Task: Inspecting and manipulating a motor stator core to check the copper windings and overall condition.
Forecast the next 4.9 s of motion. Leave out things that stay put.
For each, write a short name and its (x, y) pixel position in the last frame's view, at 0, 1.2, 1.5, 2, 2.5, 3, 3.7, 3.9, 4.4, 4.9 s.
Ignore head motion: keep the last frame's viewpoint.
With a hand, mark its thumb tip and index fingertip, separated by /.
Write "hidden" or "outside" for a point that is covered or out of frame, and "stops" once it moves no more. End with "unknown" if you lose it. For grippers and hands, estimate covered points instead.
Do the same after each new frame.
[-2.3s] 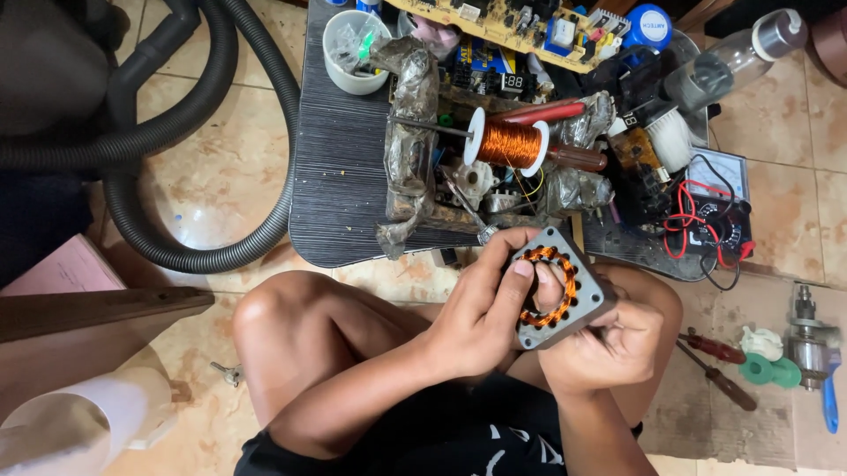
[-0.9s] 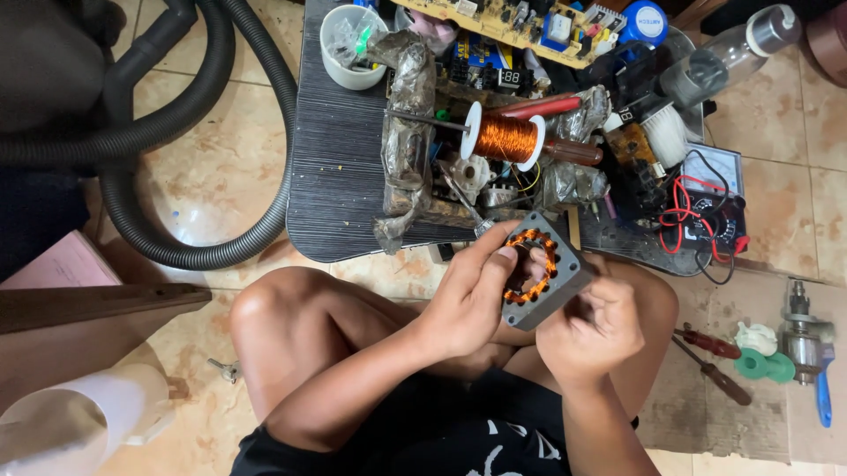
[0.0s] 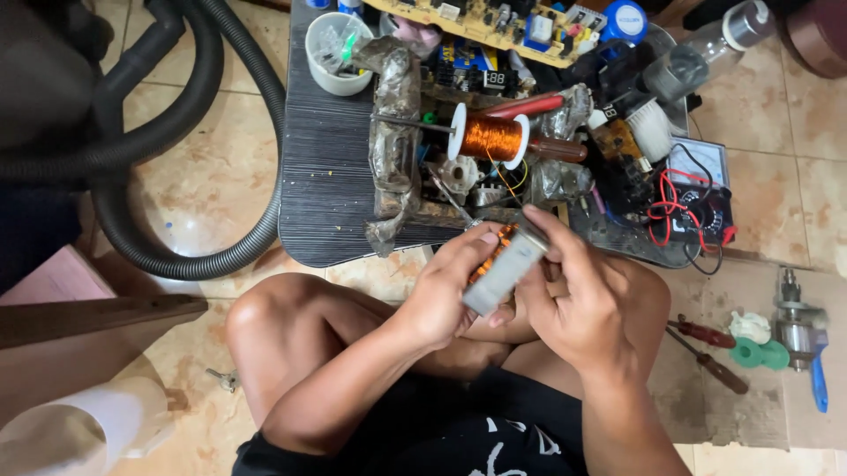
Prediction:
square metal motor stator with copper windings: (503, 268) (514, 291) (520, 272) (522, 274) (515, 267) (522, 267) (516, 270) (518, 271) (514, 269) (500, 269)
left hand: (490, 239)/(519, 245) (480, 269)/(503, 219) (479, 259)/(486, 228) (480, 255)/(491, 232) (477, 251)/(487, 226) (484, 265)/(486, 237) (484, 243)/(505, 246) (487, 242)/(499, 248) (488, 232)/(500, 251) (474, 225)/(485, 242)
right hand: (526, 260)/(536, 213) (525, 270)/(532, 272) (519, 267)/(519, 278) (515, 267)/(514, 276) (519, 256)/(521, 262) (523, 261)/(516, 261) (512, 275)/(523, 255) (517, 267)/(535, 255) (515, 251)/(532, 269) (536, 264)/(529, 237)

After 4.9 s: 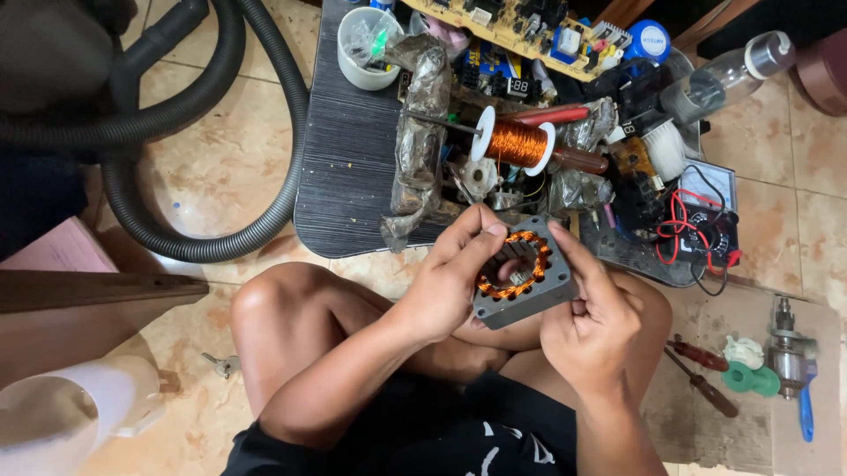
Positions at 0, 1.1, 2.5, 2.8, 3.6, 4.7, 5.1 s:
square metal motor stator with copper windings: (516, 270) (549, 214) (518, 200) (514, 200) (540, 213) (529, 198) (546, 216)
left hand: (492, 224)/(502, 242) (512, 244)/(521, 215) (502, 255)/(499, 202) (488, 241)/(493, 181) (498, 230)/(516, 198) (511, 237)/(511, 171) (526, 255)/(538, 192)
right hand: (554, 267)/(550, 240) (555, 260)/(542, 265) (536, 271)/(532, 257) (541, 258)/(609, 195) (525, 250)/(550, 247) (555, 247)/(612, 204) (559, 244)/(582, 248)

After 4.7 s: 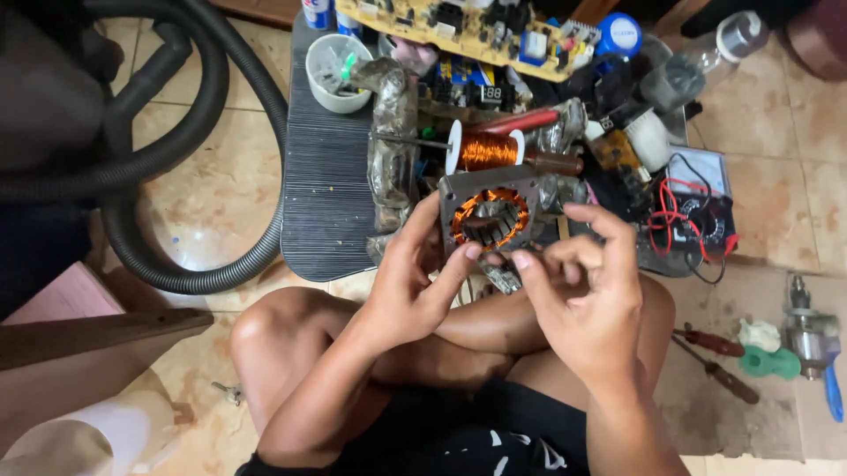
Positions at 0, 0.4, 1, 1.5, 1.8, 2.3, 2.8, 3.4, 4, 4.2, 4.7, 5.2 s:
square metal motor stator with copper windings: (488, 213) (509, 228) (491, 221) (516, 235) (543, 269) (559, 285) (553, 301) (534, 304) (514, 293) (512, 282) (477, 264) (474, 257)
left hand: (475, 253)/(470, 188) (493, 268)/(498, 206) (490, 258)/(491, 215) (501, 272)/(507, 209) (518, 292)/(508, 224) (531, 307)/(526, 238) (524, 296)/(536, 255) (520, 287)/(540, 269) (492, 268)/(524, 268) (489, 258)/(519, 265) (465, 250)/(500, 249) (464, 240)/(499, 245)
right hand: (523, 257)/(571, 212) (526, 254)/(545, 257) (524, 269)/(517, 251) (526, 261)/(525, 249) (533, 263)/(581, 289) (549, 259)/(588, 238) (537, 271)/(569, 258) (524, 274)/(545, 254) (545, 298)/(537, 246) (542, 285)/(544, 236) (506, 271)/(519, 229) (508, 257)/(517, 225)

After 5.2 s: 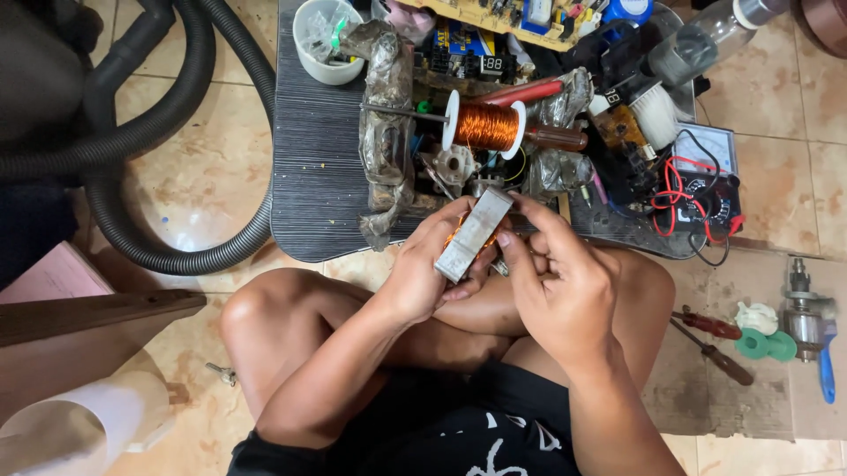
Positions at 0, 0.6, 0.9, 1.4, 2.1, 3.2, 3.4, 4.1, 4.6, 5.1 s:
square metal motor stator with copper windings: (474, 235) (473, 236) (475, 234) (475, 254) (506, 214) (513, 200) (506, 199) (474, 184) (468, 182) (499, 203)
left hand: (463, 218)/(500, 222) (441, 216)/(474, 224) (444, 220)/(489, 220) (472, 283)/(474, 273) (472, 225)/(488, 194) (482, 227)/(489, 182) (490, 243)/(487, 188) (457, 221)/(455, 156) (464, 223)/(449, 159) (485, 242)/(470, 183)
right hand: (510, 236)/(519, 201) (511, 243)/(524, 188) (511, 237)/(523, 210) (478, 269)/(485, 214) (525, 231)/(535, 202) (504, 239)/(538, 210) (509, 239)/(537, 211) (548, 258)/(550, 293) (524, 251)/(533, 231) (517, 228)/(525, 213)

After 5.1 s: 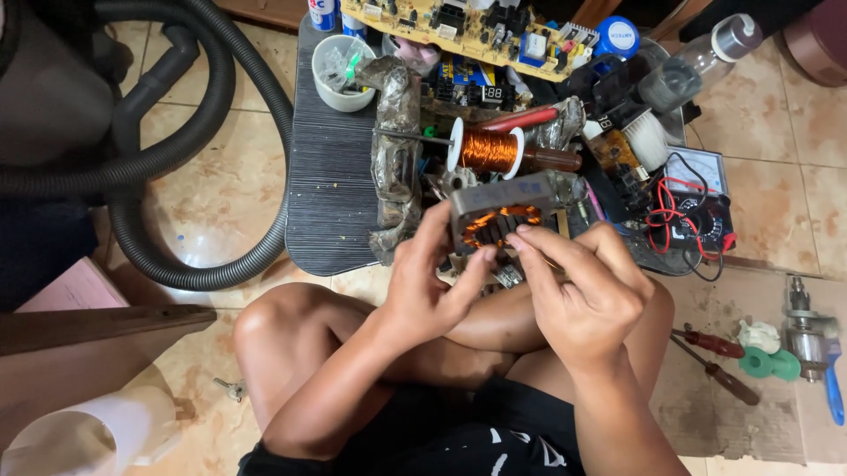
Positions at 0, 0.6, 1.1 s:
square metal motor stator with copper windings: (502, 217) (539, 241) (564, 284)
left hand: (489, 254)/(475, 199) (513, 271)/(513, 221) (497, 267)/(520, 281)
right hand: (519, 241)/(526, 227) (548, 232)/(533, 269) (544, 254)/(554, 264)

